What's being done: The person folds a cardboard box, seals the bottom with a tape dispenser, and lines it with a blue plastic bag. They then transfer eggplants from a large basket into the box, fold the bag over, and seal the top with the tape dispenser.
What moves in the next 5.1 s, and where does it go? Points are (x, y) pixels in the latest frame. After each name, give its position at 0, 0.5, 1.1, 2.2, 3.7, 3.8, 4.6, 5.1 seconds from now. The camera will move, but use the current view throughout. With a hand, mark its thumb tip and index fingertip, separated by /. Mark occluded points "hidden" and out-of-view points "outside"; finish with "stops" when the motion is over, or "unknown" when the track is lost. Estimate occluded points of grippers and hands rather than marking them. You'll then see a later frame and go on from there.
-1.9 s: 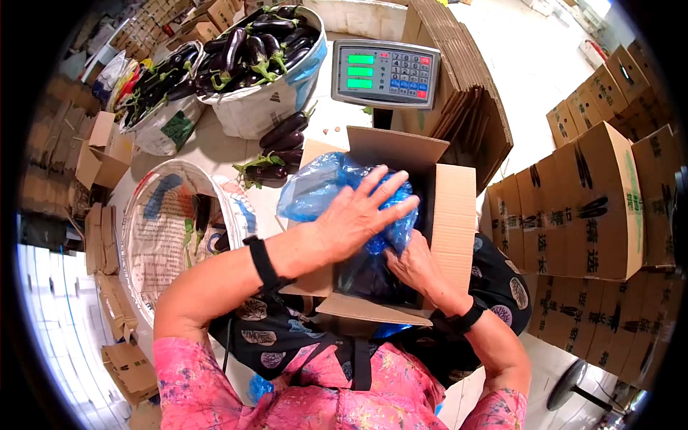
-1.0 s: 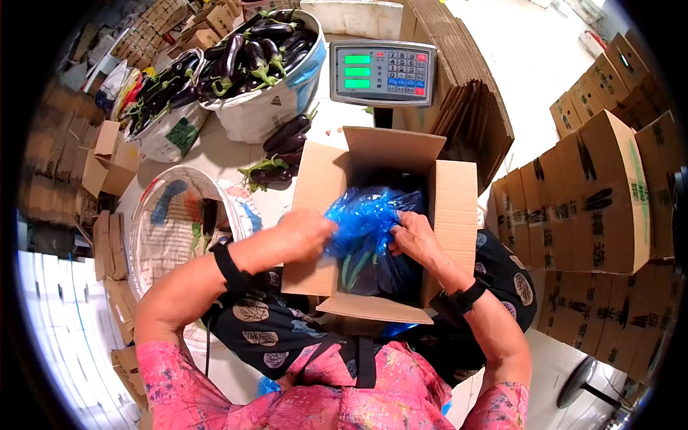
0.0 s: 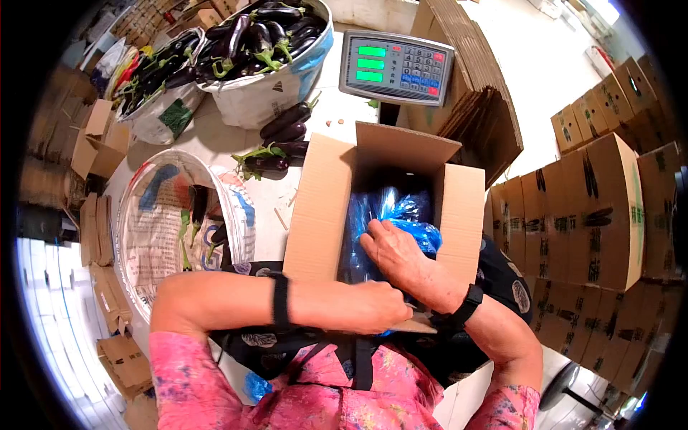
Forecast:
cardboard box: (389, 231) (393, 229) (393, 230) (394, 230) (389, 229) (389, 230) (386, 229) (386, 208)
left hand: (383, 320)/(394, 316) (391, 241)/(396, 233) (389, 248)/(396, 248) (373, 267)/(382, 256) (359, 261)/(387, 197) (356, 264)/(387, 198) (352, 258)/(384, 197) (343, 145)/(332, 113)
right hand: (376, 252)/(369, 244) (394, 281)/(392, 274) (388, 316)/(394, 295) (387, 270)/(395, 256) (359, 291)/(379, 258) (360, 290)/(378, 257) (385, 308)/(399, 262) (397, 281)/(398, 237)

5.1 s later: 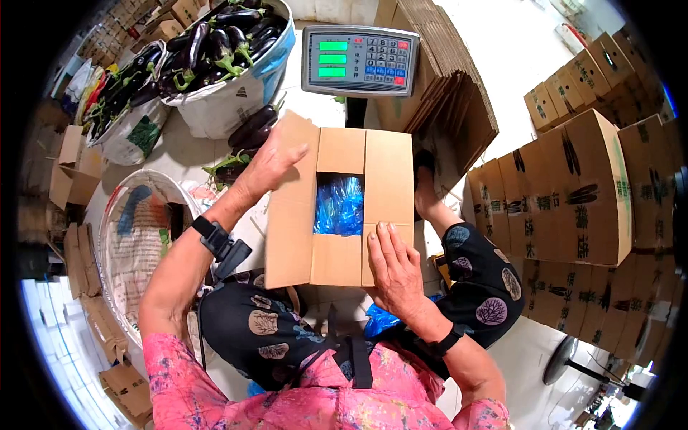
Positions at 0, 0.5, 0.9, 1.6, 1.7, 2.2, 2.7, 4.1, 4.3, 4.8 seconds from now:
cardboard box: (361, 207) (359, 209) (357, 209) (357, 209) (356, 211) (354, 208) (359, 205) (337, 199) (337, 199) (350, 202)
yellow tape dispenser: (441, 269) (441, 269) (441, 269) (441, 269) (441, 269) (441, 266) (483, 213) (375, 196) stops
left hand: (309, 148)/(295, 115) (371, 179)/(363, 135) (373, 173)/(365, 131) (369, 157)/(368, 125) (370, 157)/(371, 127) (372, 157)/(371, 127) (374, 154)/(371, 115) (253, 180)/(256, 189) (265, 183)/(266, 194) (313, 204)/(309, 195)
right hand: (381, 281)/(376, 236) (379, 273)/(375, 234) (371, 277)/(369, 236) (487, 279)/(495, 270) (469, 281)/(482, 270) (440, 280)/(455, 266) (470, 235)/(491, 206) (381, 210)/(379, 172) (377, 209)/(376, 173) (375, 206)/(376, 172)

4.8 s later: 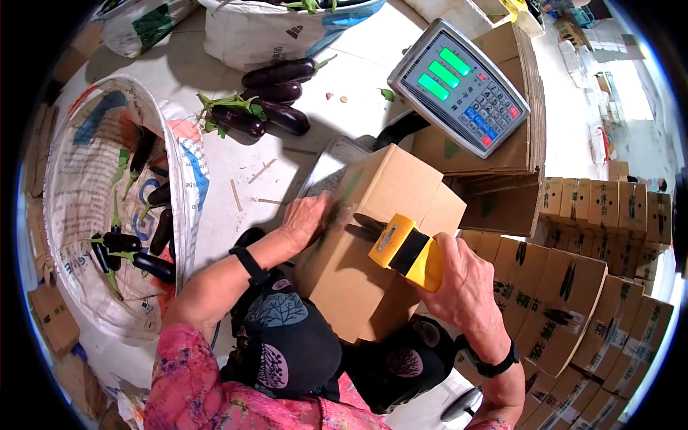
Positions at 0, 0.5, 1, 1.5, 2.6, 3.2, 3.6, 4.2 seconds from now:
cardboard box: (376, 242) (381, 243) (405, 251) (401, 254) (399, 260) (379, 246) (372, 246) (356, 233)
yellow tape dispenser: (407, 252) (406, 256) (397, 252) (389, 247) (444, 286) (423, 283) (417, 286) (350, 202)
left hand: (321, 211)/(323, 200) (339, 177)/(340, 164) (428, 194)/(443, 156) (431, 199)/(444, 175) (432, 194)/(437, 177) (360, 196)/(362, 205) (354, 197)/(356, 205) (346, 167)/(344, 148)
right hand: (419, 279)/(440, 249) (420, 278)/(438, 245) (425, 283)/(443, 250) (430, 283)/(445, 254) (459, 304)/(474, 284) (426, 295)/(441, 278) (433, 309)/(454, 291) (385, 246)/(399, 215)

